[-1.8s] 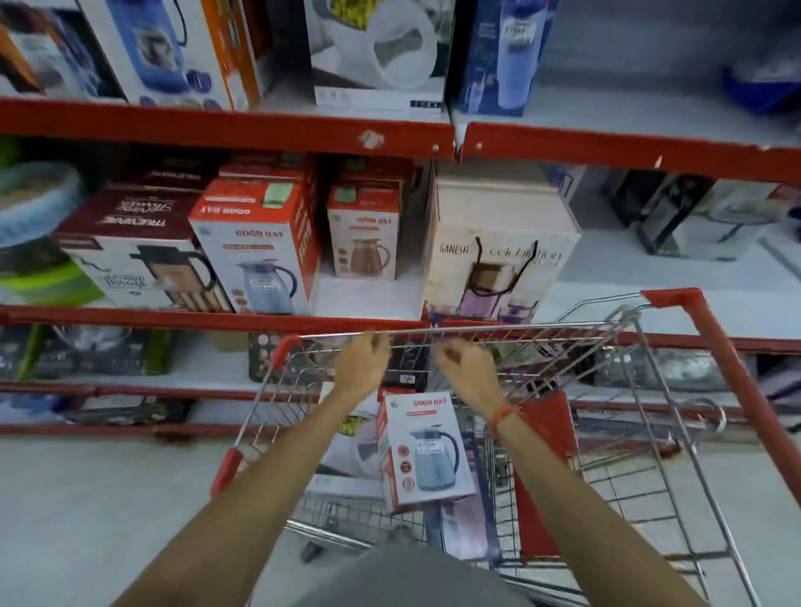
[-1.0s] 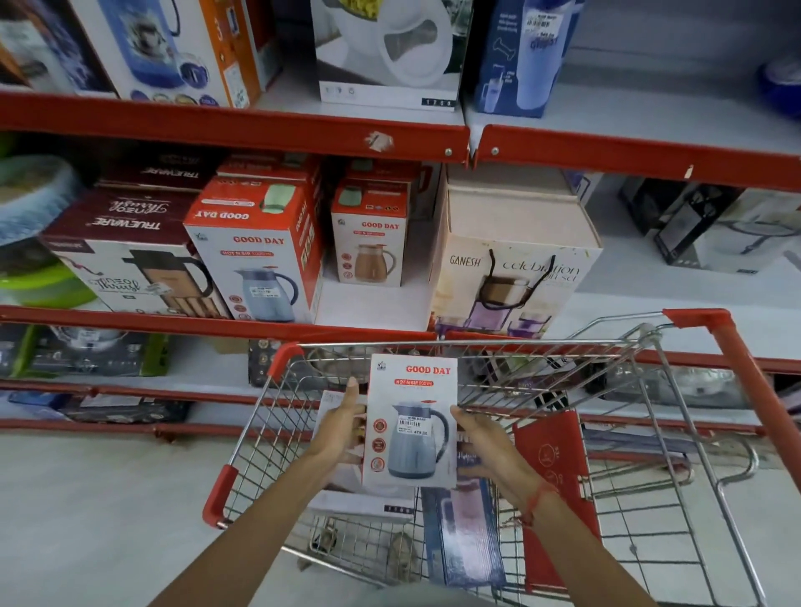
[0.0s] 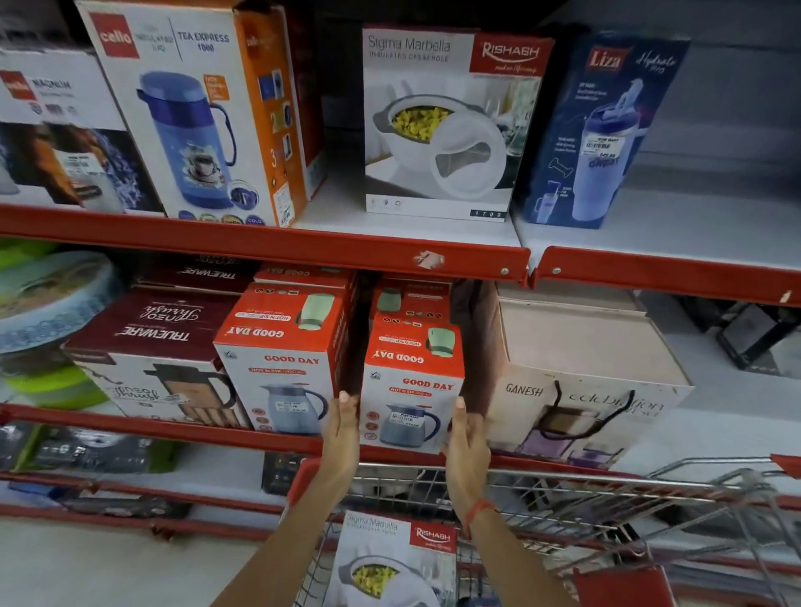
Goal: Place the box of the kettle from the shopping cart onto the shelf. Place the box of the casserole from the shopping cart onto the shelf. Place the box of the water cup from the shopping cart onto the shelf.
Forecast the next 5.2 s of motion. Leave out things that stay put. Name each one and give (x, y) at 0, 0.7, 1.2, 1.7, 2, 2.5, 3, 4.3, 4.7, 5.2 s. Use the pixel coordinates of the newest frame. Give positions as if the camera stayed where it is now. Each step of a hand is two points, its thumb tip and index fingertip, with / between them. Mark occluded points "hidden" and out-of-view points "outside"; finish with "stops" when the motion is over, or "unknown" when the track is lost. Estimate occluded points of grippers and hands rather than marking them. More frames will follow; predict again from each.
Rishabh casserole box: (394, 569) (394, 569) (391, 599) outside (407, 592) (458, 384) (481, 94) (450, 171) stops
blue Liza box with pink cup picture: (482, 602) (482, 602) (482, 602) (482, 602) (482, 602) (482, 602) (482, 602) (482, 602) outside outside
left hand: (348, 391)/(363, 389) (342, 433)/(361, 444) (354, 541)/(350, 571) (333, 550)/(346, 598) (312, 531)/(333, 558) (279, 348)/(330, 405) (322, 18)/(373, 75) (418, 417)/(437, 421) outside unknown
right hand: (458, 401)/(450, 410) (460, 433)/(443, 438) (441, 577)/(443, 591) (471, 580)/(466, 587) (509, 588)/(502, 578) (655, 415)/(618, 355) (610, 88)/(614, 72) (531, 442)/(510, 442) (543, 605)/outside unknown

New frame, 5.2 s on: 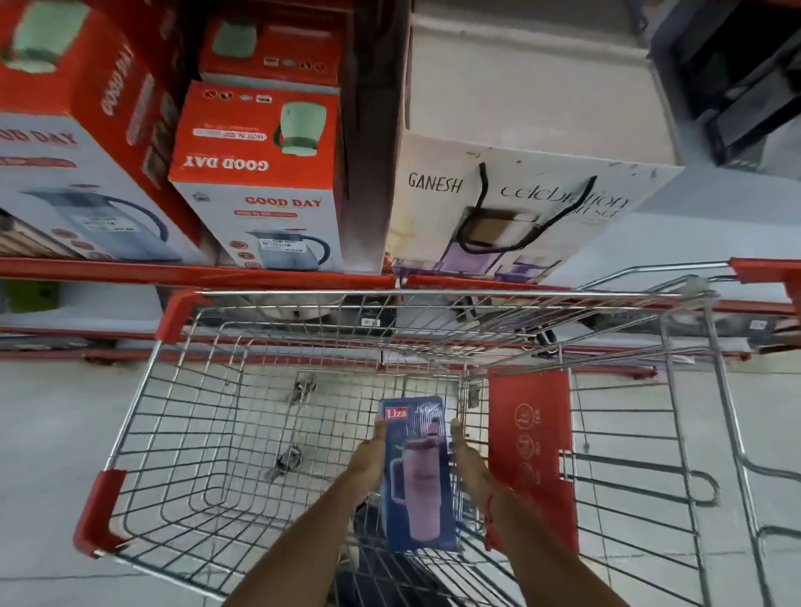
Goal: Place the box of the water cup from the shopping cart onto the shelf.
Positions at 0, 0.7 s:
blue Liza box with pink cup picture: (399, 466) (361, 438)

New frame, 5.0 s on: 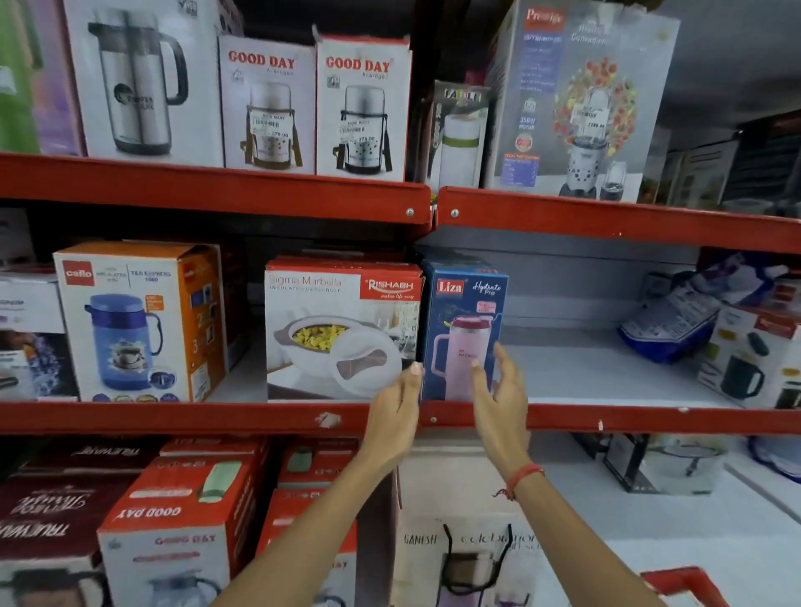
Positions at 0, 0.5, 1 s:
small red and white Good Day kettle box: (300, 538) (303, 567) (294, 568)
left hand: (419, 367)/(440, 368) (274, 498)/(286, 525) (273, 498)/(294, 520)
right hand: (476, 359)/(495, 341) (326, 546)/(333, 526) (318, 544)/(334, 521)

